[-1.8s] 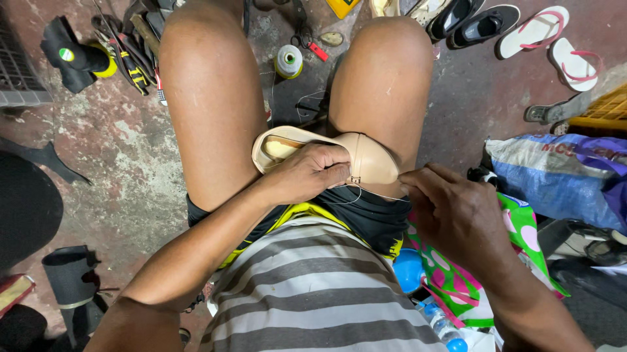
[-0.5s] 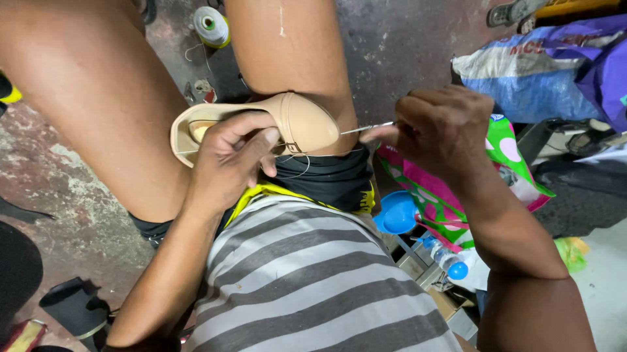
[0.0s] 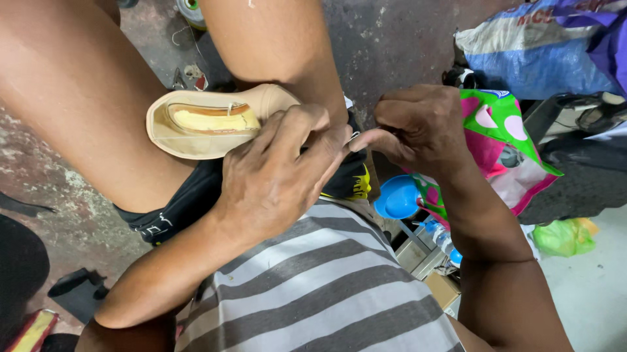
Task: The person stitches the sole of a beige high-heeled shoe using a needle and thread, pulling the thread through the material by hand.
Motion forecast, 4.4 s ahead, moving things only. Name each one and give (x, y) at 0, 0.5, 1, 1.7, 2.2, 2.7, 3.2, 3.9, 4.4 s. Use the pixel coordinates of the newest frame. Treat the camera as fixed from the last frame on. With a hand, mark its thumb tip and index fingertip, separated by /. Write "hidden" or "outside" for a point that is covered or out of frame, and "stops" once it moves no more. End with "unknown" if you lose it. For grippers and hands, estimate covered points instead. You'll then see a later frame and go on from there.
beige high-heeled shoe: (235, 119) (235, 119) (235, 119) (235, 119) (235, 119) (235, 119) (235, 119) (243, 97) (235, 95)
stitching needle awl: (357, 135) (354, 132) (338, 145) hidden hidden (452, 72) (401, 152) (345, 85) (350, 82)
white thread: (351, 139) (345, 137) (340, 136) (377, 148) (401, 94) (337, 154) (366, 150) (148, 134) (116, 159)
left hand: (342, 149)/(341, 127) (347, 155)/(338, 136) (328, 130)/(314, 131) (337, 170)/(356, 100) (371, 196)/(380, 89) (357, 187)/(342, 67) (177, 135)/(194, 129) (91, 138)/(94, 193) (247, 129)/(231, 101)
right hand: (350, 146)/(403, 131) (349, 145)/(402, 125) (295, 174)/(327, 130) (419, 152)/(418, 153) (459, 50)/(469, 54) (460, 81)/(448, 60) (383, 168)/(386, 111) (304, 97)/(311, 50) (310, 101)/(317, 48)

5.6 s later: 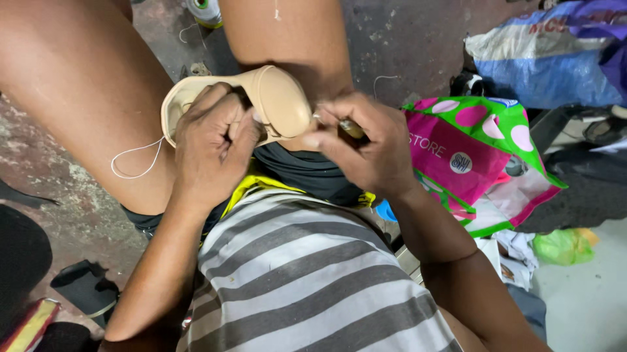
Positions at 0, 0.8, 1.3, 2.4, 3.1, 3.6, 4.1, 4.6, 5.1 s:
beige high-heeled shoe: (240, 103) (250, 112) (236, 112) (185, 172) (191, 110) (213, 112) (208, 108) (235, 103) (231, 112)
stitching needle awl: (345, 125) (365, 93) (383, 63) (221, 154) (322, 131) (337, 129) (350, 127) (361, 126) (365, 130)
white thread: (132, 163) (331, 133) (239, 96) (355, 121) (323, 165) (290, 108) (289, 104) (264, 131) (84, 95)
left hand: (256, 115)/(232, 130) (271, 130)/(257, 135) (277, 137)/(234, 80) (180, 114)/(228, 86) (299, 127)/(287, 104) (335, 142)/(320, 122) (335, 137)/(319, 117) (194, 140)/(214, 151) (123, 169)/(111, 146)
right hand: (324, 133)/(335, 115) (383, 114)/(372, 132) (356, 89)/(353, 115) (259, 164)/(232, 150) (361, 148)/(331, 127) (360, 149)/(344, 133) (340, 141)/(340, 136) (367, 131)/(361, 124) (374, 139)/(366, 132)

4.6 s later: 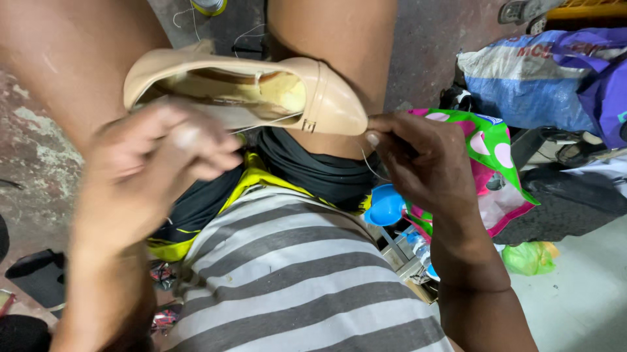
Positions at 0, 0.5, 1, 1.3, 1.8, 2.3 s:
white thread: (265, 123) (56, 71) (57, 87) (56, 90) (376, 143) hidden
left hand: (193, 129)/(213, 142) (109, 156)/(96, 128) (274, 106)/(265, 102) (246, 133)/(240, 119) (277, 106)/(276, 102) (291, 124)/(295, 122)
right hand: (375, 134)/(370, 127) (382, 143)/(374, 135) (389, 142)/(380, 131) (385, 142)/(378, 135) (382, 137)/(376, 126) (385, 142)/(375, 135)

